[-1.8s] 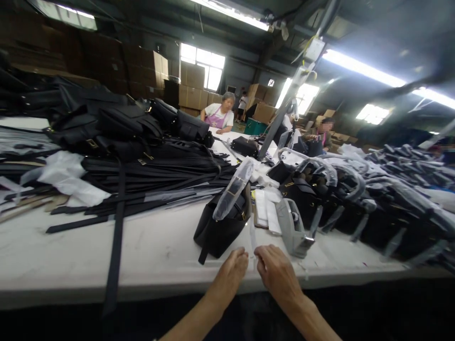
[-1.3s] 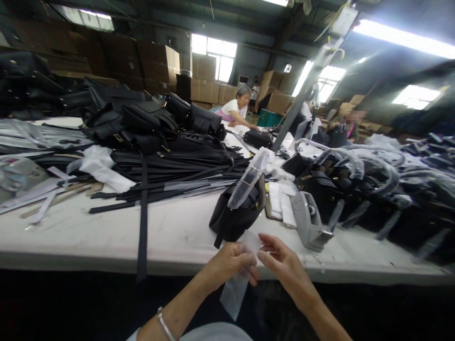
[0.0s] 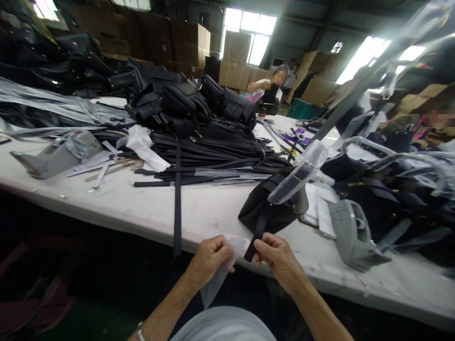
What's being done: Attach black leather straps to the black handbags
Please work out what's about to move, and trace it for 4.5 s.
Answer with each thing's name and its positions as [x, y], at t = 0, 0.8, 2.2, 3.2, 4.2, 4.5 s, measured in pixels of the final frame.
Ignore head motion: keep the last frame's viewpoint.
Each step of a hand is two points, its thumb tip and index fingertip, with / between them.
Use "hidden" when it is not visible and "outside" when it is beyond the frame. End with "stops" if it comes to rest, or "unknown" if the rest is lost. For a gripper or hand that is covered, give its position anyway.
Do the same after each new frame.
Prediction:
black handbag with wrapped handle: [274, 203] [273, 203] [273, 203] [281, 196] [274, 197] [275, 198]
translucent plastic sleeve: [222, 269] [221, 274] [230, 258] [256, 223] [264, 215] [254, 234]
left hand: [234, 247]/[227, 257] [232, 260]/[228, 270] [231, 260]/[228, 267] [261, 211]/[257, 218] [262, 225]/[269, 213] [257, 220]/[259, 220]
right hand: [254, 240]/[259, 250] [253, 236]/[254, 244] [249, 239]/[254, 247] [268, 223]/[259, 223] [265, 205]/[266, 217] [267, 205]/[269, 220]

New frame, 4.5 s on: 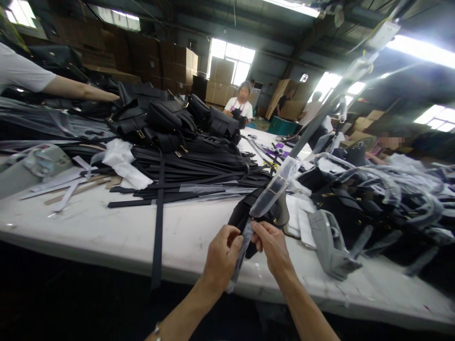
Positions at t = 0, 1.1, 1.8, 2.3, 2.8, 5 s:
translucent plastic sleeve: [240, 254] [241, 252] [237, 254] [248, 241] [238, 264] [241, 260]
left hand: [242, 238]/[245, 238] [255, 228]/[250, 233] [254, 228]/[251, 235] [253, 232]/[249, 244] [249, 231]/[251, 241] [255, 238]/[247, 248]
right hand: [252, 222]/[255, 237] [345, 243]/[346, 250] [350, 277]/[354, 290] [254, 228]/[259, 238] [253, 231]/[256, 236] [252, 230]/[254, 238]

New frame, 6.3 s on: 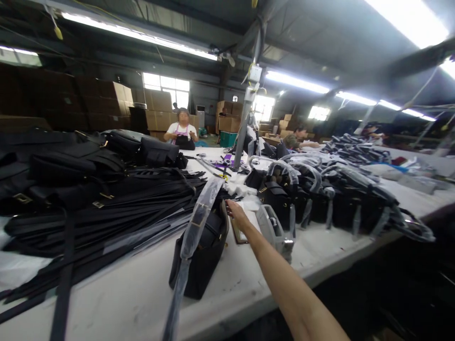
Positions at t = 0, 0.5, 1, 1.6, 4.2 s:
black handbag with wrapped handle: [202, 242] [201, 248] [192, 244] [210, 245] [217, 249]
right hand: [227, 200]/[226, 203] [214, 206]/[213, 203] [231, 235]/[229, 233] [235, 281]/[238, 283] [268, 258]/[261, 259]

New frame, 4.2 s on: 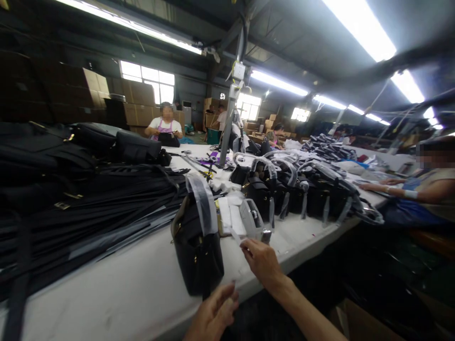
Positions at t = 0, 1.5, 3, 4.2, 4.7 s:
black handbag with wrapped handle: [197, 246] [197, 246] [195, 239] [193, 232] [193, 231]
translucent plastic sleeve: [237, 239] outside [193, 332] [199, 295] [198, 330]
left hand: [233, 299]/[236, 289] [196, 314]/[188, 335] [193, 310]/[193, 318] [196, 269]/[197, 274] [196, 276]/[200, 278]
right hand: [246, 249]/[240, 250] [207, 287]/[212, 282] [205, 278]/[200, 288] [202, 262]/[204, 270] [200, 257]/[204, 270]

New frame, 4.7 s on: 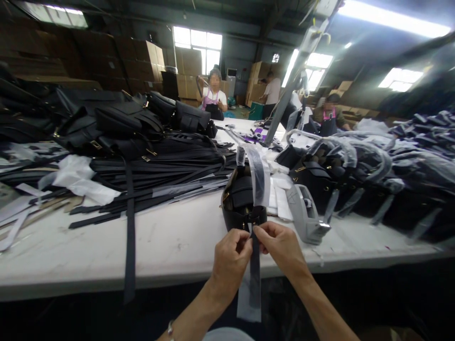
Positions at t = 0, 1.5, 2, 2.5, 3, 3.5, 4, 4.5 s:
black handbag with wrapped handle: [245, 201] [228, 210] stops
translucent plastic sleeve: [250, 282] [218, 231] [215, 253] [216, 255] [222, 235] [220, 244] [213, 282] [211, 279]
left hand: [248, 240]/[251, 243] [225, 230]/[223, 241] [226, 231]/[225, 242] [228, 231]/[225, 241] [226, 232]/[226, 243] [225, 236]/[223, 251] stops
right hand: [253, 226]/[255, 238] [261, 217]/[258, 229] [314, 211]/[317, 220] [332, 225]/[332, 232] [280, 243]/[285, 255] [224, 229]/[235, 240] [225, 238]/[229, 246] [240, 238]/[244, 241]

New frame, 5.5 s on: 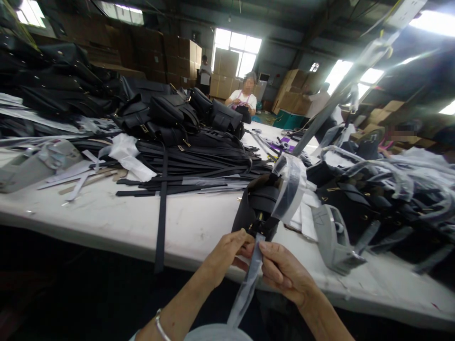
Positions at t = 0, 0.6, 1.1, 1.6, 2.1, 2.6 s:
translucent plastic sleeve: [248, 282] [253, 286] [257, 282] [249, 277] [241, 273] [241, 270]
left hand: [248, 231]/[258, 249] [249, 229]/[245, 237] [243, 236]/[244, 247] [264, 244]/[267, 247] [254, 250]/[249, 257] [254, 249]/[251, 257]
right hand: [260, 242]/[255, 261] [258, 246]/[250, 260] [254, 243]/[254, 260] [253, 249]/[253, 264] [261, 236]/[257, 246] [257, 237]/[256, 245]

